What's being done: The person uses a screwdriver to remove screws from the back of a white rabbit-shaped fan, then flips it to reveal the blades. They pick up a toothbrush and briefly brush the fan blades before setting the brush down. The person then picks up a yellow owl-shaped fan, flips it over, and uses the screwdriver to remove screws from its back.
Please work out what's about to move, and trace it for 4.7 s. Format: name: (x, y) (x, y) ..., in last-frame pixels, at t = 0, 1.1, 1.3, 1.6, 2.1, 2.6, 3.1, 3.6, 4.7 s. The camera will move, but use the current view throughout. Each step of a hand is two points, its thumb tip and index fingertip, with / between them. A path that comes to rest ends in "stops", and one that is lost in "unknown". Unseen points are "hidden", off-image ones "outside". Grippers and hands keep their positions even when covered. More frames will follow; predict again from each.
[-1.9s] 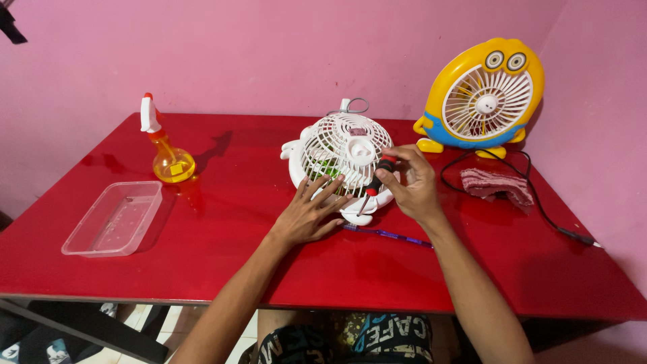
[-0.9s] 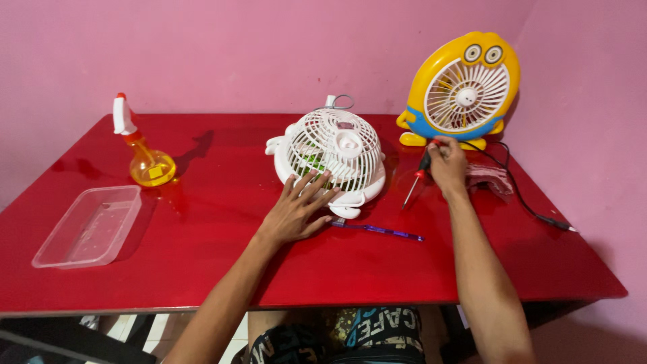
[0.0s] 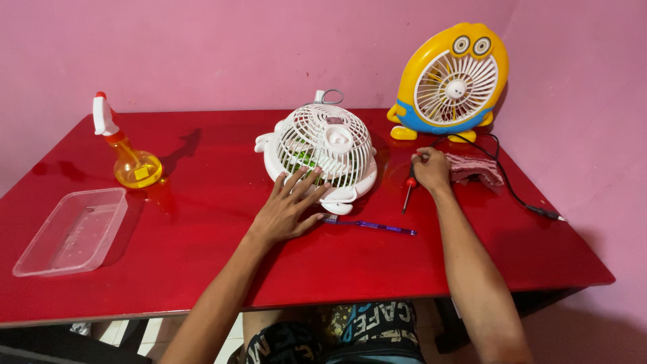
white fan with green grille: (319, 154) (319, 154) (319, 154) (319, 154) (318, 155) (318, 155) (318, 155) (314, 141) (296, 125)
left hand: (322, 218)/(328, 184) (321, 218)/(328, 184) (321, 218)/(327, 184) (320, 217)/(327, 184) (317, 213)/(322, 179) (312, 207)/(312, 170) (302, 209)/(310, 170) (291, 185)/(308, 165) (267, 105)/(256, 76)
right hand: (413, 156)/(419, 151) (404, 159)/(418, 149) (390, 146)/(429, 109) (329, 218)/(336, 147) (333, 219)/(318, 165) (338, 217)/(316, 168) (346, 215)/(318, 176) (344, 189)/(342, 151) (367, 241)/(360, 224)

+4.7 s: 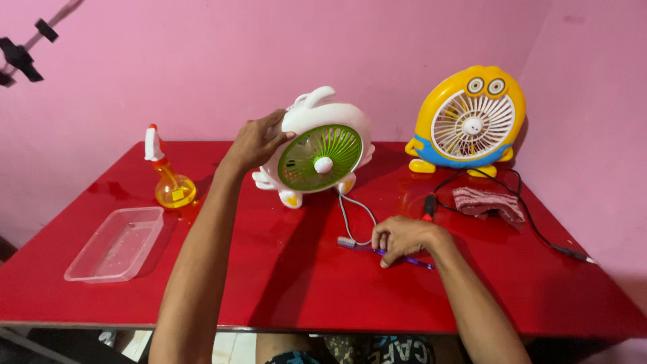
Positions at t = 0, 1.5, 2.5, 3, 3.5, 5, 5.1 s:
white fan with green grille: (318, 154) (308, 137) (307, 145) stops
purple toothbrush: (386, 254) (370, 159) (364, 139) (333, 130) (302, 144) (363, 147) (363, 158)
left hand: (293, 136)/(285, 111) (287, 172)/(259, 124) (286, 197)/(252, 162) (288, 206)/(247, 165) stops
right hand: (386, 266)/(379, 249) (377, 175)/(376, 156) (366, 155)/(369, 140) (340, 160)/(340, 134) (312, 172)/(310, 148) (359, 169)/(364, 150) (364, 174)/(369, 156)

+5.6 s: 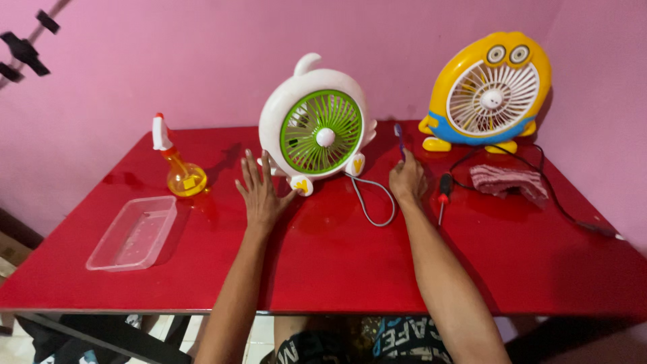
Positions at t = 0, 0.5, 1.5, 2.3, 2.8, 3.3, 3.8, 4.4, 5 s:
white fan with green grille: (317, 127) (317, 127) (317, 127) (305, 121) (285, 114) (261, 106) (249, 102) (239, 102) (233, 102)
purple toothbrush: (402, 150) (395, 159) hidden (385, 166) stops
left hand: (301, 193)/(261, 151) (303, 193)/(281, 151) (301, 187)/(280, 150) (290, 182)/(277, 142) (271, 173)/(258, 133) (250, 161)/(234, 124) (242, 155)/(225, 120) (231, 155)/(220, 126) (236, 154)/(224, 131)
right hand: (399, 164)/(405, 148) (394, 173)/(399, 158) (362, 173)/(385, 138) (314, 193)/(330, 142) (297, 185)/(310, 134) (278, 174)/(286, 127) (268, 169)/(275, 124) (259, 164)/(264, 121) (254, 161)/(255, 120)

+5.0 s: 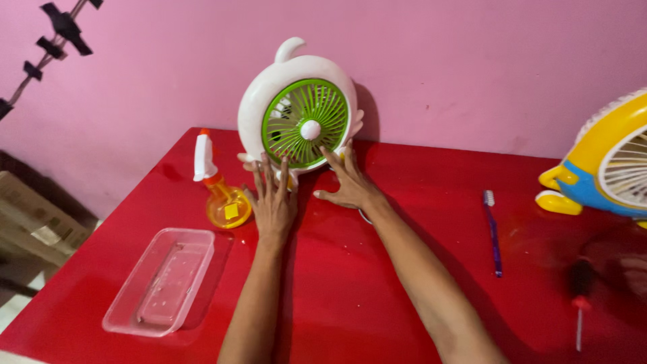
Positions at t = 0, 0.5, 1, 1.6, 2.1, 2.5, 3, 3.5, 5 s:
yellow owl-shaped fan: (617, 158) (617, 158) (617, 158) (632, 149) (619, 149) (623, 146) (612, 141) (559, 123) (434, 184)
left hand: (295, 187)/(284, 158) (303, 196)/(291, 160) (363, 234)/(354, 183) (377, 222)/(386, 203) (376, 216)/(387, 202) (390, 253)/(381, 208) (392, 255)/(390, 204) (399, 254)/(393, 199) (385, 238)/(358, 194)
right hand: (315, 197)/(324, 145) (363, 190)/(369, 146) outside outside outside outside outside outside (522, 206)/(537, 183)

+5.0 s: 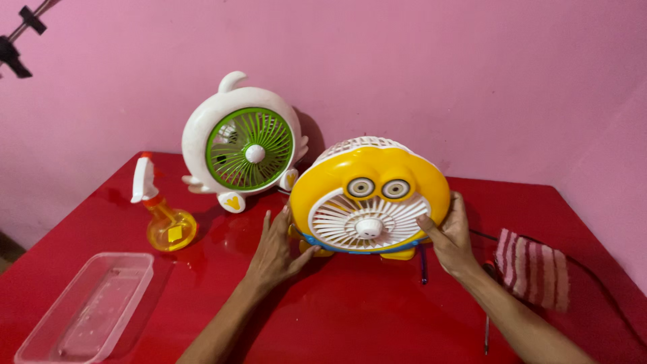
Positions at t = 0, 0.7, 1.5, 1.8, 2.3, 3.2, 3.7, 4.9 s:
red and black screwdriver: (488, 298) (488, 298) (488, 298) (488, 298) (488, 298) (490, 298) (503, 300) (489, 341)
yellow owl-shaped fan: (369, 200) (366, 212) (388, 282) (382, 290) (387, 300) (387, 312) (379, 313) (376, 310)
left hand: (315, 249)/(285, 209) (315, 262)/(275, 220) (333, 347)/(358, 292) (320, 350)/(356, 309) outside/(374, 315) outside/(387, 325) outside/(392, 335) outside/(416, 351)
right hand: (421, 215)/(435, 195) (414, 240)/(428, 199) (441, 272)/(438, 255) (439, 292)/(441, 265) (441, 305)/(448, 276) (475, 282)/(494, 258) (486, 277)/(496, 250) (495, 320)/(512, 285)

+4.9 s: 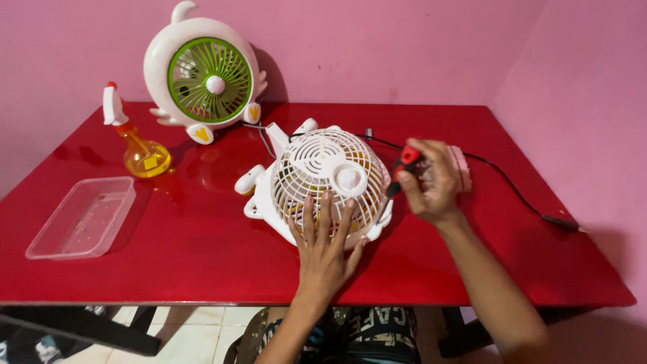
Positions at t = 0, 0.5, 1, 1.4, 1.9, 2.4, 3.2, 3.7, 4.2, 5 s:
red and black screwdriver: (396, 182) (391, 188) (392, 184) (390, 187) (378, 194) (386, 194) (386, 193) (386, 193) (384, 191) (384, 188)
right hand: (403, 172)/(413, 144) (399, 180)/(402, 151) (399, 170)/(405, 143) (396, 173)/(398, 147) (369, 188)/(376, 160) (382, 181)/(391, 158) (384, 180)/(395, 158) (385, 178)/(393, 156) (390, 176)/(393, 156) (395, 169)/(396, 147)

